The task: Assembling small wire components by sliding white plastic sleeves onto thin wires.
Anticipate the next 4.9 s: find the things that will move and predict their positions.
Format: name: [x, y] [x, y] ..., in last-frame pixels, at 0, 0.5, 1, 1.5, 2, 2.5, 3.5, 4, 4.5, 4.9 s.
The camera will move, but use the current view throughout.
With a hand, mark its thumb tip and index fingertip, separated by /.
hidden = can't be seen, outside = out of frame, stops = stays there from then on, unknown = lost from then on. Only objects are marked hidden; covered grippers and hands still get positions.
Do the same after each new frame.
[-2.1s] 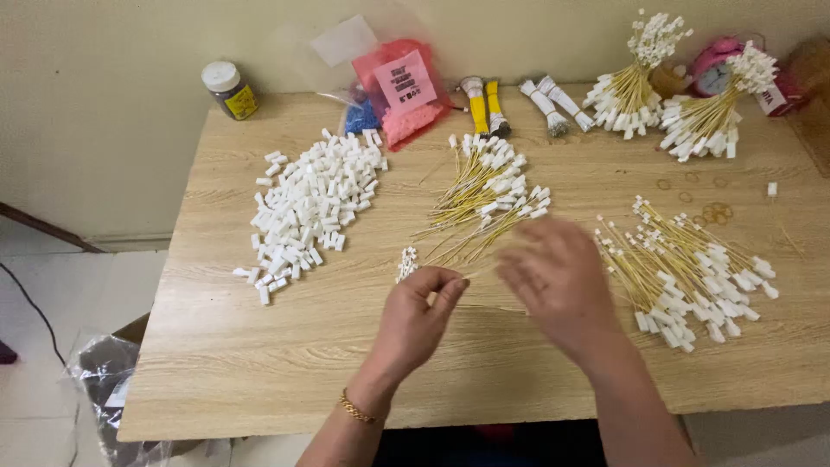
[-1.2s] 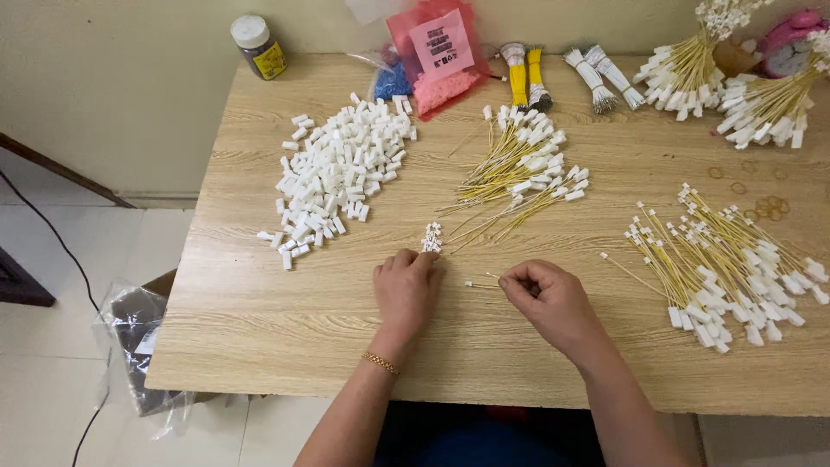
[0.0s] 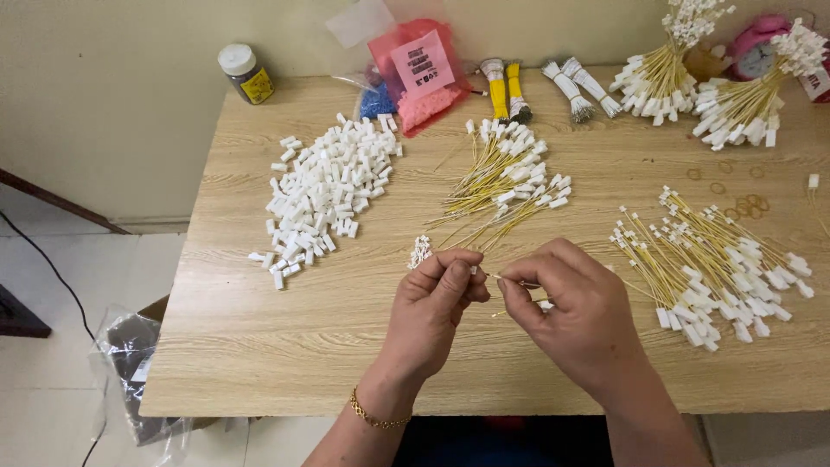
yellow and white wire pair with white sleeve: [534, 282] [558, 276] [544, 276] [525, 280] [525, 281] [536, 280] [513, 295] [506, 299] stops
yellow and white wire pair with white sleeve: hidden hidden hidden hidden hidden hidden hidden [521, 228] [510, 234] [550, 247]
left hand: [463, 265]/[477, 260] [475, 273]/[490, 266] [481, 272]/[488, 270] [460, 263]/[474, 260] [468, 269]/[478, 266] [471, 273]/[481, 269] [468, 295]/[466, 290] [462, 249]/[452, 249] [478, 251]/[472, 257] [484, 274]/[493, 276]
right hand: [509, 279]/[506, 281] [515, 277]/[513, 287] [500, 281]/[497, 279] [505, 299]/[487, 288] [500, 291]/[497, 284] [509, 283]/[508, 283] [518, 240]/[518, 235] [528, 231]/[518, 221] [518, 215]/[512, 204] [586, 216]/[583, 206]

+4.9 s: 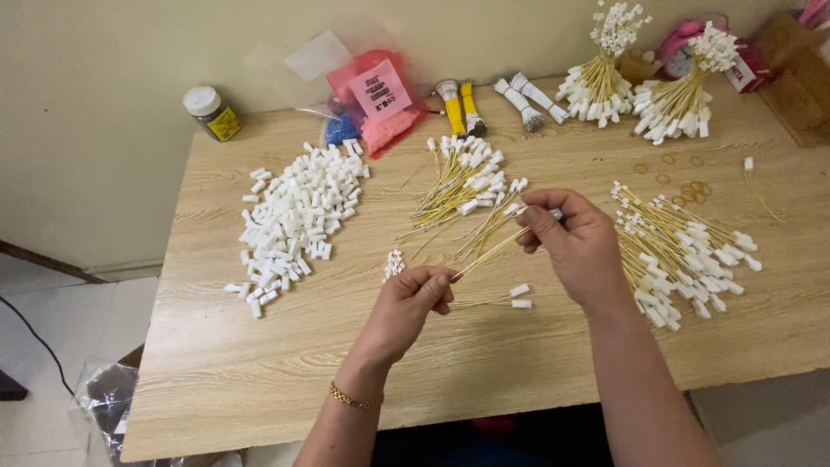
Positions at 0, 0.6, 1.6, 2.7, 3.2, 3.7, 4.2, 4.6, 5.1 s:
yellow and white wire pair with white sleeve: [503, 243] [482, 271] [480, 293] [473, 292] [477, 294] [479, 295] [479, 294] [476, 293] [473, 284]
left hand: [447, 276]/[457, 277] [446, 288]/[450, 287] [399, 294]/[384, 290] [421, 285]/[426, 274] [427, 290]/[432, 280] [432, 291]/[437, 283] [434, 289]/[437, 283] [429, 285]/[435, 279] [420, 280]/[426, 272]
right hand: [529, 210]/[527, 201] [484, 251]/[491, 245] [449, 301]/[449, 304] [441, 288]/[443, 292] [447, 284]/[448, 294] [444, 288]/[450, 298] [444, 290]/[446, 296] [440, 287]/[438, 291] [435, 290]/[439, 291]

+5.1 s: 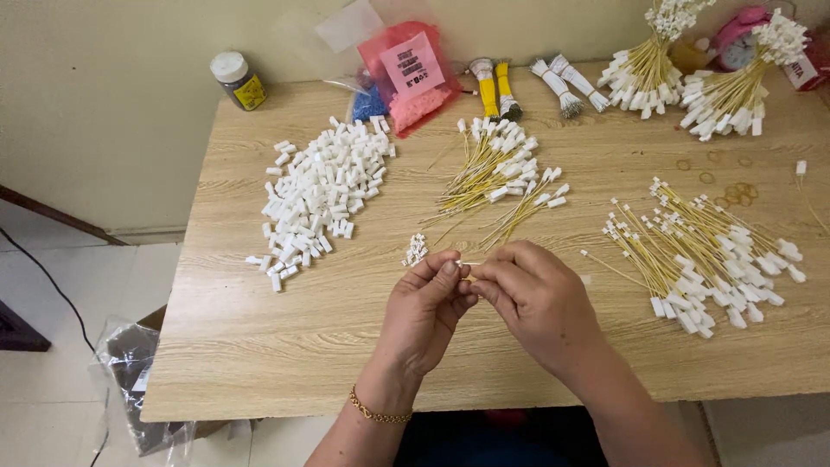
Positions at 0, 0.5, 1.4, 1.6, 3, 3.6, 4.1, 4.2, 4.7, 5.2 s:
white wire with white sleeve: hidden hidden hidden hidden [524, 222] [496, 255] [511, 257] [507, 257] [500, 261] [518, 269]
tiny white plastic connector: [459, 263] [463, 267] [466, 280] [456, 288] [457, 288] hidden hidden hidden hidden hidden
left hand: [452, 265]/[457, 257] [457, 267]/[464, 260] [461, 281]/[465, 275] [449, 286]/[452, 280] [433, 300]/[440, 291] [510, 278]/[491, 239] [455, 275]/[461, 274] [449, 275]/[455, 274] [446, 280]/[448, 290] [454, 290]/[454, 289]
right hand: [472, 276]/[476, 277] [485, 267]/[494, 277] [475, 281]/[483, 286] [477, 289]/[482, 287] [541, 234]/[544, 212] [526, 258]/[531, 218] [567, 235]/[575, 206] [564, 235]/[572, 207] [560, 238]/[565, 215] [578, 242]/[580, 219]

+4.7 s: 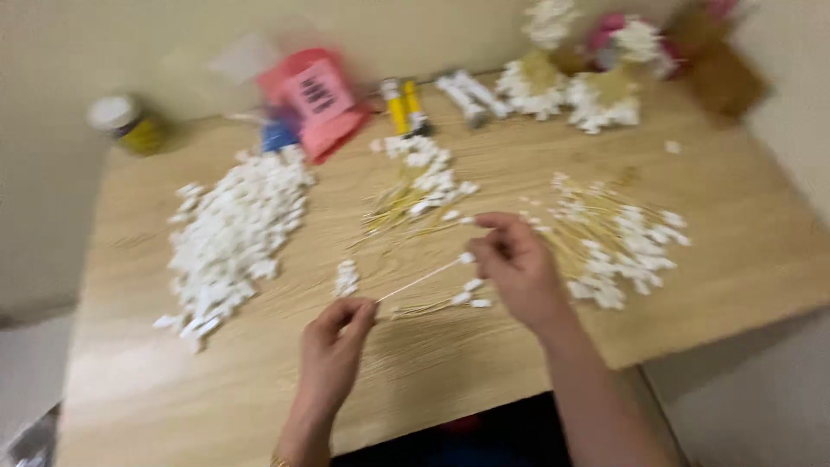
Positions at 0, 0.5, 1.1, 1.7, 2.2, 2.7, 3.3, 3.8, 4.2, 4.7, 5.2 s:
white wire with white sleeve: [425, 278] [445, 282] [463, 297] [449, 287] [439, 279] [474, 240] [442, 255] [437, 266] [430, 270] [424, 274] [436, 278]
single yellow wire: [697, 189] [697, 189] [697, 189] [674, 194] [700, 172] [537, 197] [450, 250] [437, 262] [429, 271] [423, 274] [440, 280]
left hand: [377, 305]/[381, 314] [389, 313]/[390, 311] [438, 313]/[437, 290] unknown
right hand: [477, 247]/[478, 225] [493, 248]/[493, 226] [491, 266]/[480, 252] [658, 172]/[662, 171] [694, 138]/[691, 149] [525, 181]/[520, 185] [433, 249]/[434, 248] [425, 257]/[427, 262] [414, 266]/[415, 270] [414, 272]/[412, 272] [427, 276]/[429, 281]

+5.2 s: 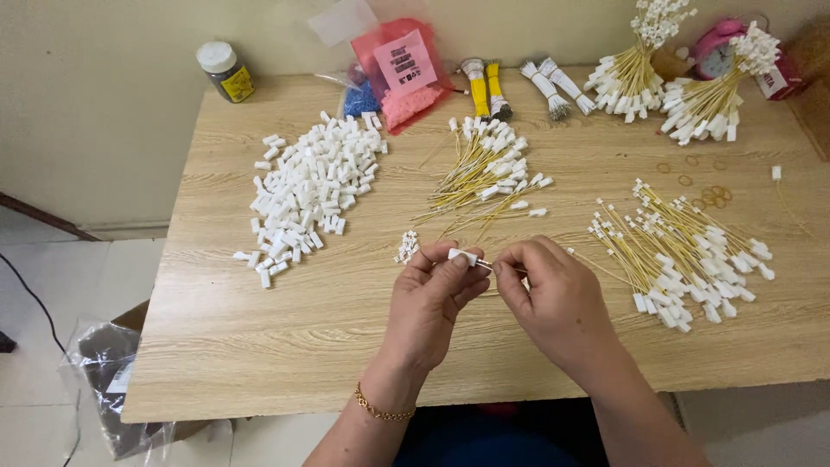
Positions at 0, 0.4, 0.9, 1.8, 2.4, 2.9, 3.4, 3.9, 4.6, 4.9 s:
white wire with white sleeve: [503, 269] [508, 277] [503, 281] [468, 301] [489, 287] [496, 299] [499, 278] [496, 280] [506, 277] [507, 279]
single yellow wire: [517, 270] [520, 280] [512, 284] [465, 304] [486, 291] [494, 302] [497, 280] [495, 283] [505, 280] [506, 282]
left hand: [462, 260]/[455, 247] [469, 263]/[462, 253] [465, 274]/[458, 265] [479, 301]/[479, 298] [454, 296]/[451, 304] [459, 306]/[459, 307] [411, 272]/[399, 262] [401, 263]/[391, 261] [450, 272]/[455, 257] [450, 275]/[458, 265]
right hand: [499, 264]/[500, 270] [502, 269]/[502, 273] [488, 276]/[490, 279] [499, 273]/[498, 269] [508, 267]/[510, 265] [467, 304]/[467, 307] [477, 277]/[476, 280] [470, 278]/[467, 276] [480, 273]/[480, 276] [477, 278]/[482, 286]

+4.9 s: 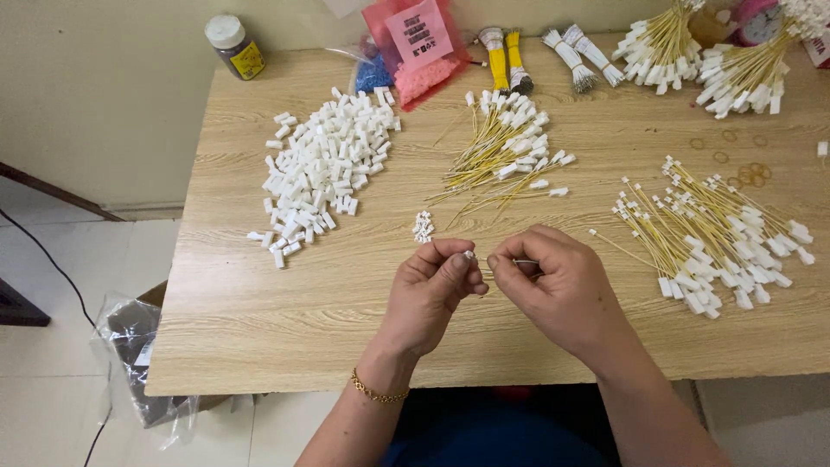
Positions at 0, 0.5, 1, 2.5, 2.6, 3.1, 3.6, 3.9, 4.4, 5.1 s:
white wire with white sleeve: [524, 262] [524, 267] [524, 272] [517, 261] [518, 262] [519, 267] [520, 269] [518, 268] [504, 268] hidden
single yellow wire: [523, 265] [523, 269] [522, 276] [515, 265] [517, 265] [518, 269] [519, 272] [510, 271] [500, 270] hidden
yellow and white wire pair with white sleeve: [523, 196] [523, 196] [523, 196] [523, 196] [523, 196] [523, 196] [523, 196] [523, 196] [522, 197] [519, 257]
left hand: [464, 257]/[472, 247] [466, 261]/[476, 256] [468, 261]/[476, 258] [458, 243]/[470, 243] [461, 244]/[471, 244] [464, 249]/[473, 250] [469, 252]/[479, 250] [471, 254]/[479, 252] [450, 261]/[449, 260] [526, 266]/[518, 235]
right hand: [492, 261]/[497, 269] [491, 264]/[499, 272] [491, 265]/[493, 274] [491, 263]/[488, 265] [491, 262]/[492, 265] [494, 258]/[502, 271] [496, 257]/[503, 269] [487, 256]/[496, 268] [555, 200]/[561, 187] [538, 264]/[533, 252]

